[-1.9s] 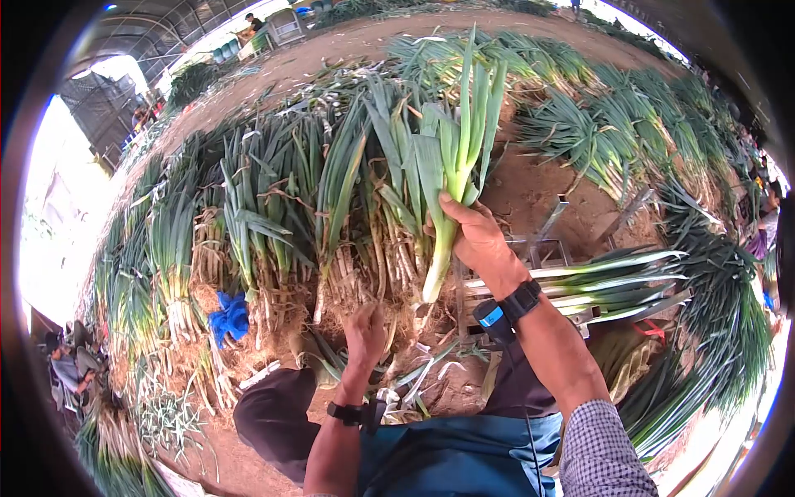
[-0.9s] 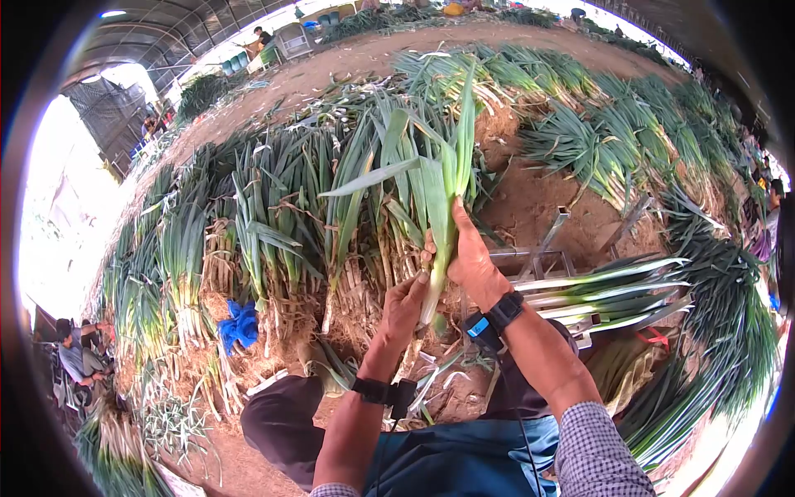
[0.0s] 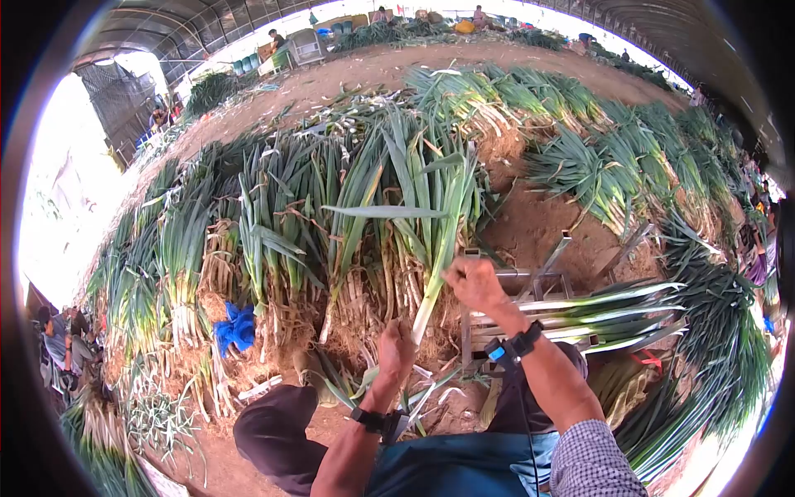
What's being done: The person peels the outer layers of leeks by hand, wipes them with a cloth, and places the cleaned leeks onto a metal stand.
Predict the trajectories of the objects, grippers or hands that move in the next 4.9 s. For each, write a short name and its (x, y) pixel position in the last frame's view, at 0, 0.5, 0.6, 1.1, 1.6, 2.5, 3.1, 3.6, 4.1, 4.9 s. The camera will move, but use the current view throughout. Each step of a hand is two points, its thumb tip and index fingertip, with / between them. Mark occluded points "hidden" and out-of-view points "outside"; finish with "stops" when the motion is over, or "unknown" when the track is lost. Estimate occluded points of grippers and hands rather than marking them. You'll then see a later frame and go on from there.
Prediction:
leek with long white stalk: (440, 263) (449, 272) (453, 274) (473, 254) (449, 270) (452, 270) (460, 269) (499, 231) (488, 240) (488, 241)
left hand: (404, 319)/(405, 332) (404, 329)/(401, 337) (406, 330)/(404, 338) (403, 322)/(406, 331) (413, 334)/(414, 340) (366, 294)/(362, 288) (435, 344)/(424, 350) (382, 383)/(370, 375) (430, 327)/(424, 321) (431, 330)/(425, 328)
right hand: (442, 272)/(448, 272) (473, 229)/(480, 211) (481, 227)/(496, 210) (511, 225)/(520, 232) (455, 268)/(458, 241) (453, 251)/(445, 249) (463, 235)/(454, 246) (514, 198)/(498, 209) (509, 210)/(489, 220) (512, 215)/(482, 220)

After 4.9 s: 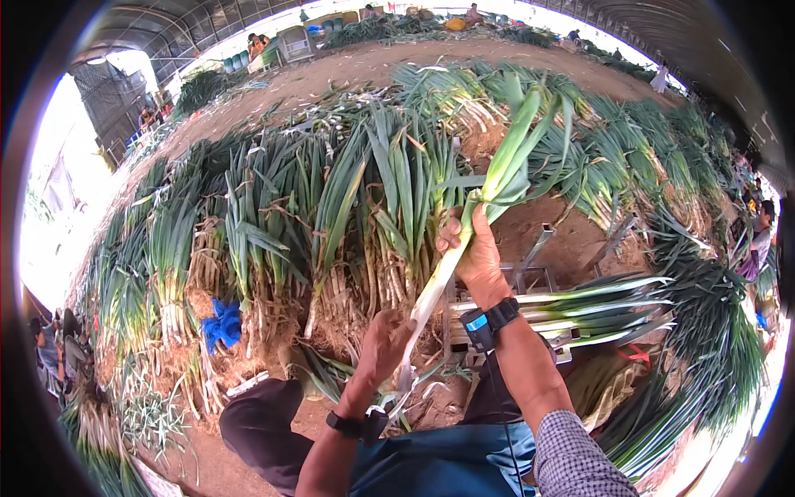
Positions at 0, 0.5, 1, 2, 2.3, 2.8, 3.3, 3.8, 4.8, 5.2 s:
leek with long white stalk: (462, 232) (443, 247) (441, 240) (495, 235) (490, 220) (482, 224) (489, 229) (498, 215) (496, 212) (492, 238)
left hand: (407, 322)/(402, 321) (399, 311)/(401, 316) (387, 307)/(397, 311) (330, 362)/(338, 367) (378, 330)/(363, 303) (406, 299)/(401, 295) (419, 343)/(419, 339) (387, 379)/(379, 358) (357, 322)/(355, 310) (370, 341)/(373, 346)
right hand: (485, 206)/(455, 212) (430, 234)/(423, 248) (430, 250)/(430, 251) (498, 203)/(496, 212) (483, 219)/(480, 219) (473, 221)/(473, 222) (487, 217)/(482, 218) (508, 198)/(503, 197) (508, 203)/(497, 192) (508, 195)/(490, 192)

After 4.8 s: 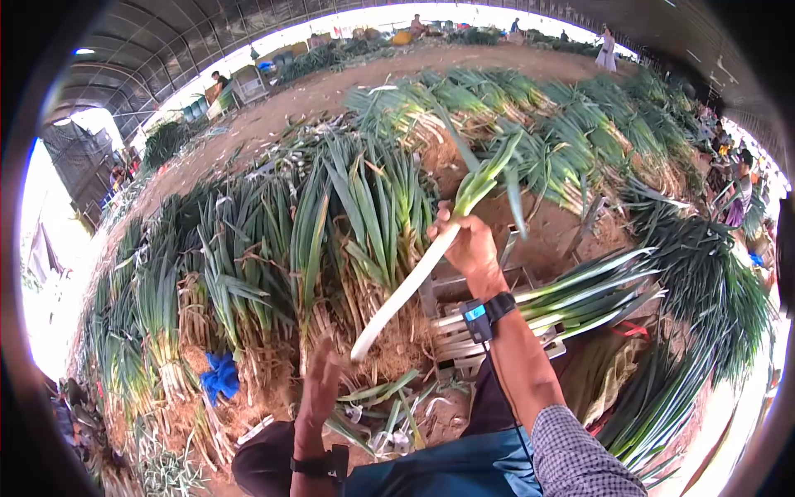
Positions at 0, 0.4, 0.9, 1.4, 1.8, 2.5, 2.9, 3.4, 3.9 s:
leek with long white stalk: (451, 229) (453, 254) (459, 256) (455, 256) (452, 260) (459, 258) (445, 261) (441, 287) (431, 324)
left hand: (337, 359)/(335, 347) (353, 374)/(357, 378) (351, 382)/(345, 371) (372, 385)/(371, 373) (365, 380)/(368, 379) (357, 385)/(361, 389) (379, 380)/(361, 363) (341, 413)/(346, 424) (294, 419)/(313, 429)
right hand: (460, 217)/(448, 208) (461, 209)/(444, 209) (481, 203)/(456, 200) (473, 202)/(455, 206) (472, 202)/(449, 204) (465, 215)/(465, 219) (447, 223)/(447, 230) (503, 192)/(453, 192) (532, 189)/(507, 182)

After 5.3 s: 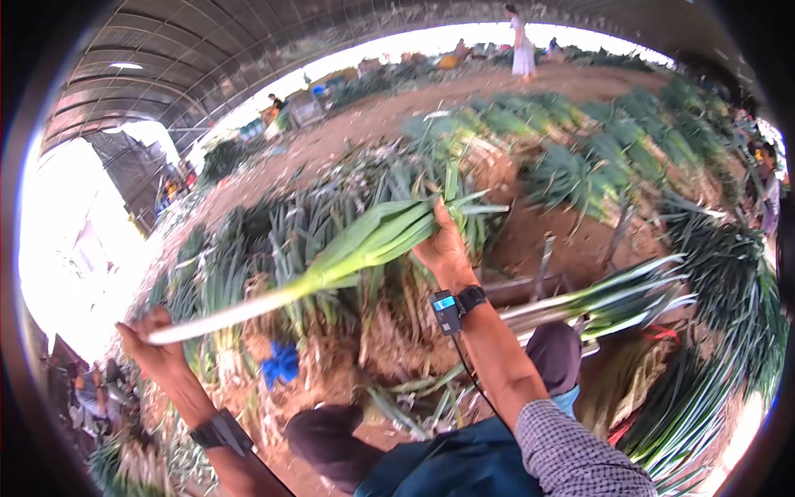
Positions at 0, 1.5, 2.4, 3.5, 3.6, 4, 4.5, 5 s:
leek with long white stalk: (298, 288) (237, 363) (243, 354) (318, 316) (329, 301) (410, 252) (731, 327) (632, 480)
left hand: (119, 322)/(139, 335) (82, 315)/(94, 326) (87, 317)/(99, 330) (148, 344)/(182, 331) (181, 335)/(211, 332) (293, 332)/(297, 333) (484, 309)/(486, 317) (450, 321)/(449, 329)
right hand: (437, 202)/(416, 205) (446, 349)/(448, 345) (396, 352)/(403, 345) (337, 293)/(332, 300) (342, 278)/(341, 284) (397, 249)/(398, 245) (730, 314)/(728, 311) (628, 476)/(629, 477)

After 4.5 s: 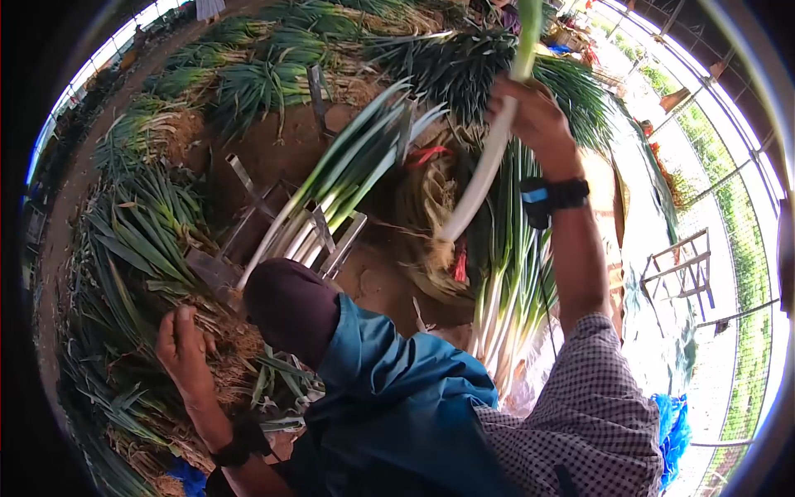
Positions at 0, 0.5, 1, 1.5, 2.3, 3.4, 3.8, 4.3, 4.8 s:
leek with long white stalk: (512, 99) (518, 290) hidden hidden hidden hidden hidden hidden hidden
leek with withered outer leaves: (132, 348) (132, 348) (132, 348) (132, 348) (177, 370) (197, 372) (186, 379) (180, 347) (172, 339)
left hand: (180, 312)/(193, 314) (185, 340)/(195, 346) (185, 396)/(191, 396) (174, 422)/(178, 421) (205, 394)/(204, 399) (243, 396)/(245, 397) (226, 415)/(238, 408) (228, 399)/(227, 393) (169, 371)/(178, 361)
right hand: (501, 86)/(493, 85) (510, 291)/(513, 290) (506, 216)/(508, 216) (169, 55)/(168, 57) (155, 287)/(155, 287) (161, 384)/(161, 376) (165, 381)/(172, 372) (142, 362)/(138, 356) (135, 353)/(134, 346)

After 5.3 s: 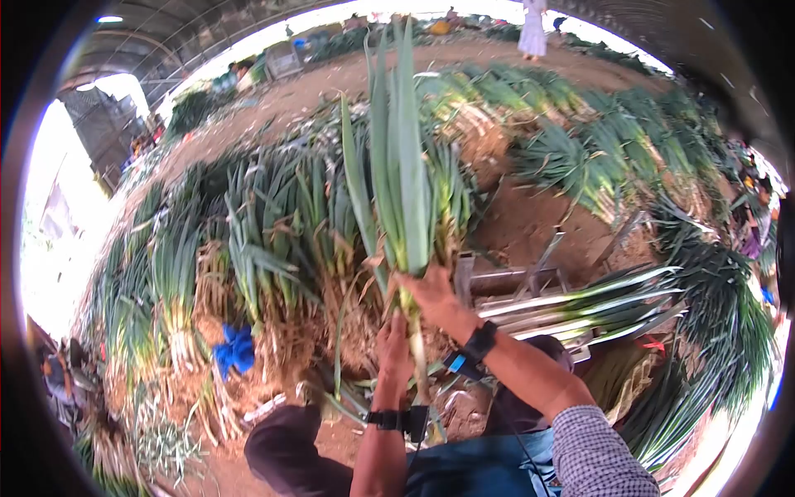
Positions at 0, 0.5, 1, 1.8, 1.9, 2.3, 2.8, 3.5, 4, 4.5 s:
leek with withered outer leaves: (410, 292) (407, 284) (450, 239) (426, 268) (428, 267) (421, 292) (422, 293) (435, 278) (415, 287) (412, 286)
left hand: (395, 311)/(410, 315) (365, 333)/(377, 335) (352, 395)/(359, 401) (431, 320)/(424, 313) (416, 317)/(403, 298) (322, 228)/(334, 226) (396, 308)/(385, 300) (356, 345)/(333, 321) (424, 365)/(420, 371) (417, 368)/(414, 369)
right hand: (398, 281)/(405, 266) (400, 269)/(402, 256) (449, 212)/(447, 205) (421, 246)/(419, 235) (423, 249)/(420, 237) (411, 277)/(407, 267) (418, 275)/(412, 265) (431, 257)/(425, 249) (414, 278)/(417, 268) (408, 281)/(418, 268)

